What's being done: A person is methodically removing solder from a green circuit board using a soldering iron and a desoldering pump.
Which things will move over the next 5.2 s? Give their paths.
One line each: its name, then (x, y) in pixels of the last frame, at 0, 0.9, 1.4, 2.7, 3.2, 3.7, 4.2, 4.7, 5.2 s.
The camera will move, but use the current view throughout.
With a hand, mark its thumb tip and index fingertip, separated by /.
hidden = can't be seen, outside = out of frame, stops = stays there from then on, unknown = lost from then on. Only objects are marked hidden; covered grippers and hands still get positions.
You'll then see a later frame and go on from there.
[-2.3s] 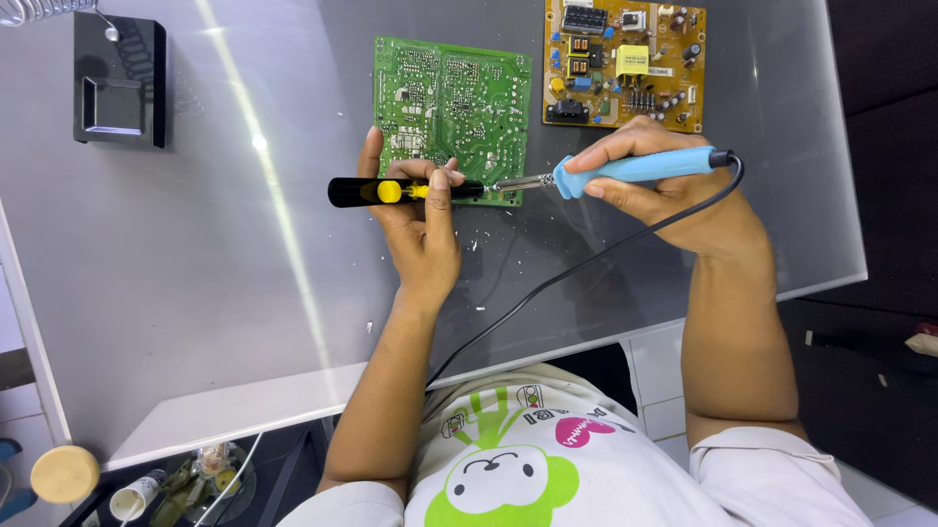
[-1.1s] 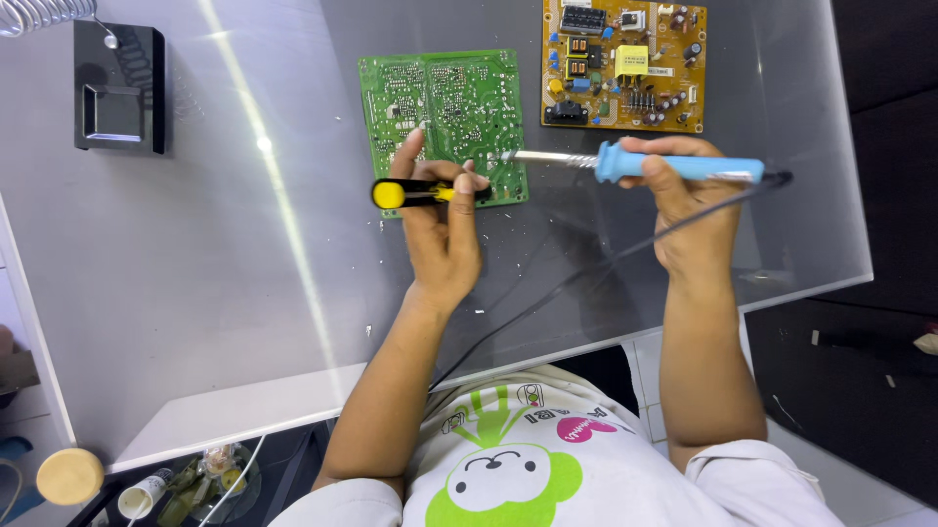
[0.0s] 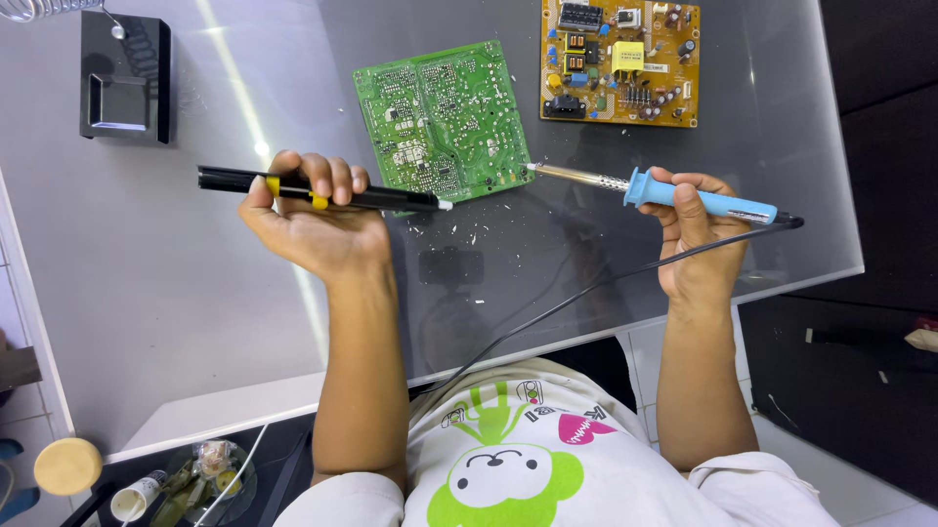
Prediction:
blue soldering iron: (663, 193) (645, 195) (642, 190) (606, 172) (617, 154) (625, 153) (611, 168) (613, 173) (610, 179)
black and yellow desoldering pump: (322, 192) (420, 187) (417, 186) (395, 170) (391, 167) (390, 169) (389, 167) (393, 161) (411, 161)
left hand: (257, 183)/(288, 163) (443, 167)/(423, 141) (443, 167)/(420, 138) (420, 153)/(387, 122) (417, 149)/(382, 118) (417, 150)/(382, 121) (417, 153)/(380, 120) (416, 142)/(354, 114) (431, 141)/(379, 111)
right hand: (682, 184)/(678, 181) (658, 183)/(657, 183) (639, 180)/(649, 176) (580, 176)/(592, 164) (590, 146)/(606, 139) (606, 132)/(619, 133) (594, 160)/(602, 146) (594, 174)/(605, 154) (593, 181)/(603, 157)

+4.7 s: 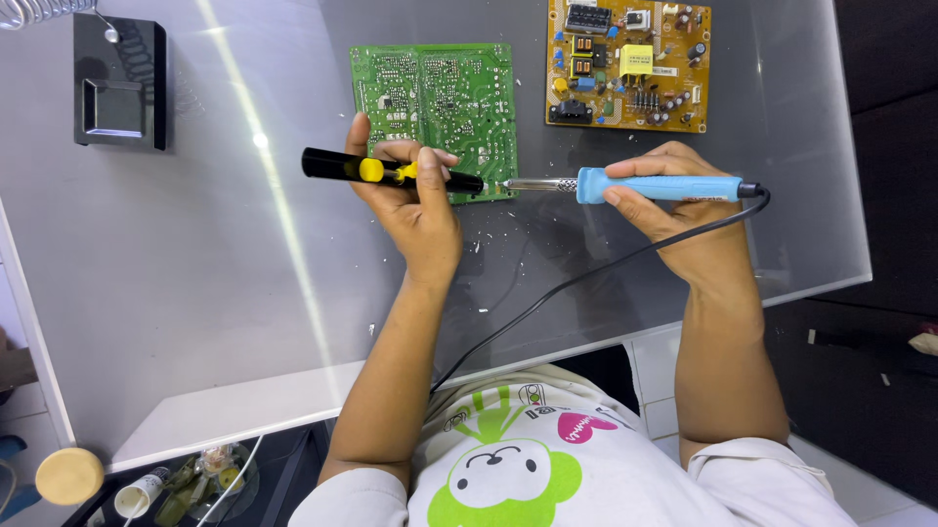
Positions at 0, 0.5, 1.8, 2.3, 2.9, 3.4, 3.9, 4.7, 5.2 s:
blue soldering iron: (623, 186) (620, 192) (691, 182) (663, 188) (654, 189) (646, 187) (639, 188) (641, 183) (645, 167)
black and yellow desoldering pump: (397, 173) (416, 172) (376, 185) (323, 183) (347, 172) (300, 161) (344, 176) (350, 181) (352, 181)
left hand: (421, 153)/(358, 125) (436, 152)/(384, 121) (272, 228)/(394, 193) (270, 161)/(269, 138) (311, 150)/(303, 142) (325, 133)/(258, 120) (371, 154)/(351, 139) (378, 170)/(356, 151) (380, 171)/(357, 151)
right hand: (603, 187)/(616, 167) (602, 194)/(613, 170) (718, 179)/(710, 173) (688, 187)/(678, 177) (688, 183)/(667, 178) (680, 178)/(658, 175) (666, 175)/(648, 176) (667, 168)/(651, 171) (654, 150)/(654, 153)

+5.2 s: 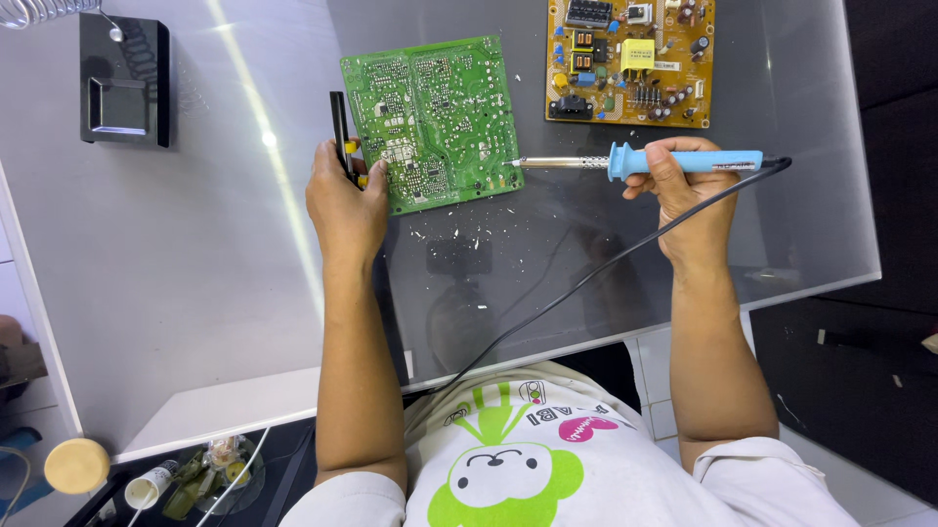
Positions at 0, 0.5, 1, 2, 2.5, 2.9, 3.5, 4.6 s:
blue soldering iron: (643, 161) (637, 143) (626, 141) (633, 139) (638, 148) (640, 162) (679, 185) (641, 192)
black and yellow desoldering pump: (350, 176) (353, 176) (354, 175) (393, 132) (418, 135) (441, 140) (362, 159) (305, 159)
left hand: (378, 166)/(355, 146) (380, 166)/(356, 145) (377, 165)/(358, 148) (414, 113)/(362, 82) (439, 117)/(395, 85) (465, 128)/(422, 90) (235, 141)/(353, 174) (333, 138)/(267, 116)
right hand: (652, 143)/(653, 146) (628, 130)/(640, 125) (612, 134)/(620, 129) (622, 136)/(631, 128) (626, 147)/(634, 136) (643, 150)/(644, 145) (704, 175)/(695, 170) (641, 196)/(653, 182)

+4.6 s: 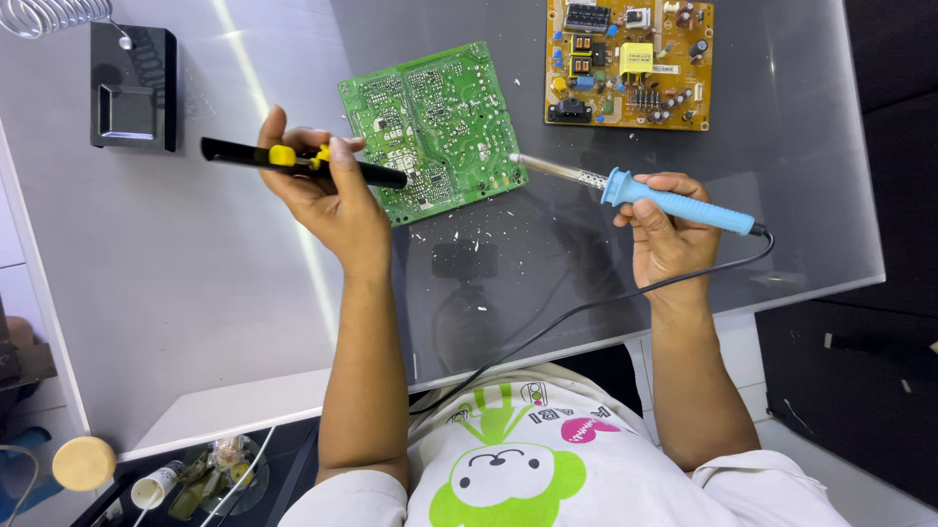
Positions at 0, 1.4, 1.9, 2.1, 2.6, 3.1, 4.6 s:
blue soldering iron: (640, 195) (617, 184) (617, 192) (612, 202) (602, 215) (590, 231) (645, 207)
black and yellow desoldering pump: (308, 162) (389, 182) (394, 184) (395, 180) (390, 159) (400, 155) (335, 191)
left hand: (335, 142)/(271, 120) (411, 158)/(412, 141) (416, 161)/(417, 143) (418, 158)/(419, 139) (420, 138)/(394, 117) (428, 133)/(405, 112) (224, 214)/(369, 222)
right hand: (640, 198)/(652, 185) (640, 167)/(627, 172) (624, 177)/(625, 184) (616, 190)/(621, 194) (600, 202)/(609, 205) (586, 223)/(594, 225) (661, 199)/(658, 198)

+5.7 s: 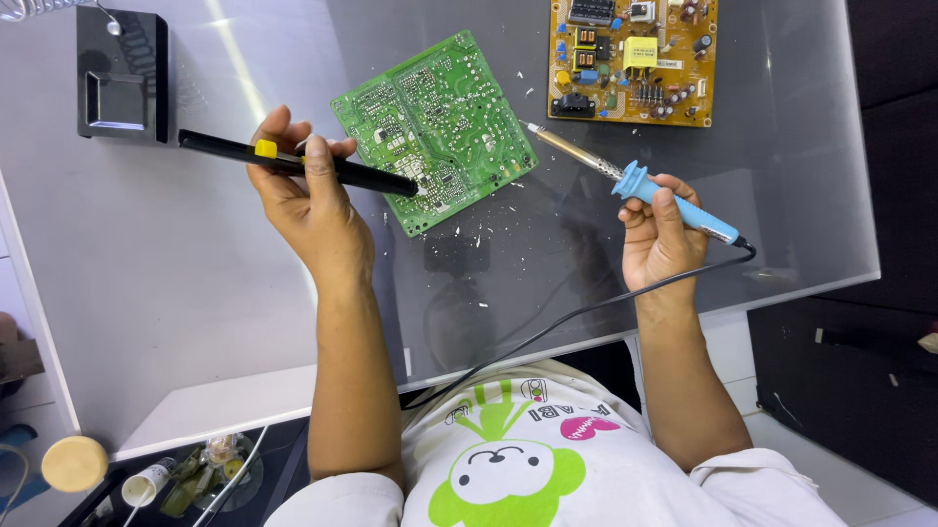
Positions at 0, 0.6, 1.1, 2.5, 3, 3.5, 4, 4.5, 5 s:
blue soldering iron: (646, 190) (638, 190) (638, 190) (617, 188) (613, 190) (611, 189) (610, 187) (618, 160) (609, 132)
black and yellow desoldering pump: (300, 162) (325, 162) (346, 180) (342, 155) (393, 154) (392, 158) (396, 159) (393, 159) (404, 157)
green circuit board: (434, 133) (434, 133) (433, 133) (430, 124) (430, 124) (430, 124) (430, 124) (425, 130) (421, 151)
left hand: (312, 142)/(273, 121) (332, 139)/(292, 104) (384, 167)/(349, 140) (368, 143)/(335, 104) (423, 134)/(398, 96) (420, 137)/(397, 101) (424, 139)/(401, 103) (423, 139)/(400, 104) (435, 142)/(407, 104)
right hand: (663, 190)/(661, 181) (661, 190)/(651, 181) (651, 188)/(653, 177) (612, 183)/(632, 182) (620, 187)/(626, 180) (614, 186)/(620, 179) (611, 182)/(618, 178) (613, 149)/(621, 150) (600, 119)/(610, 121)

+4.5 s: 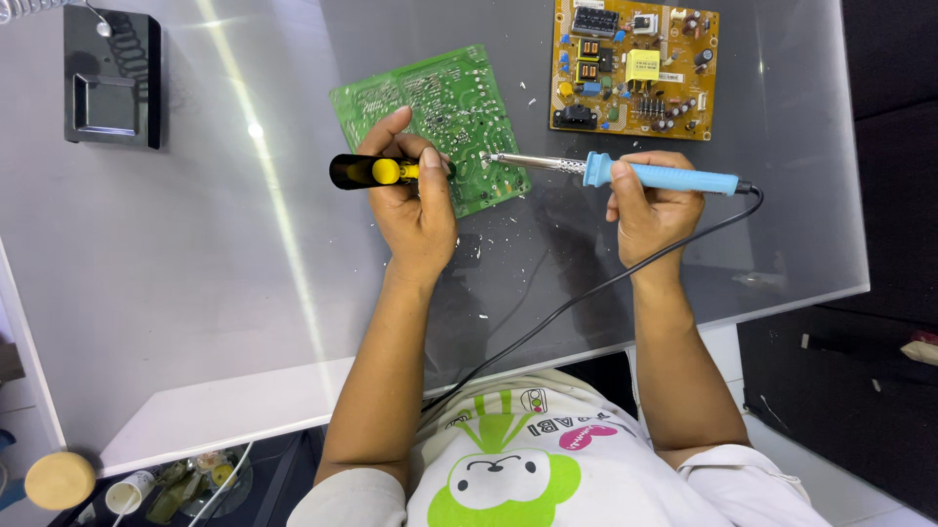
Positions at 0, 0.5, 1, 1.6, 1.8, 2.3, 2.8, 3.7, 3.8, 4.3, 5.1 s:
blue soldering iron: (621, 173) (614, 146) (617, 172) (559, 136) (590, 171) (667, 217) (650, 211) (643, 197) (639, 194) (632, 186) (642, 206)
black and yellow desoldering pump: (397, 171) (408, 169) (370, 141) (311, 186) (345, 136) (417, 184) (476, 228) (458, 217) (454, 215) (432, 209) (421, 206)
green circuit board: (429, 142) (426, 164) (421, 161) (425, 165) (457, 162) (466, 164) stops
left hand: (428, 152)/(405, 115) (439, 154)/(412, 116) (394, 134)/(369, 90) (331, 171)/(322, 149) (375, 120)/(360, 92) (449, 164)/(429, 133) (501, 203)/(492, 168) (484, 195)/(475, 162) (482, 194)/(472, 160) (463, 189)/(448, 157) (453, 185)/(434, 150)
right hand: (616, 162)/(624, 164) (605, 133)/(615, 135) (612, 162)/(619, 165) (576, 132)/(568, 134) (607, 170)/(598, 165) (697, 206)/(678, 205) (672, 198)/(655, 200) (631, 177)/(646, 183) (621, 172)/(638, 179) (606, 175)/(627, 177) (625, 201)/(638, 193)

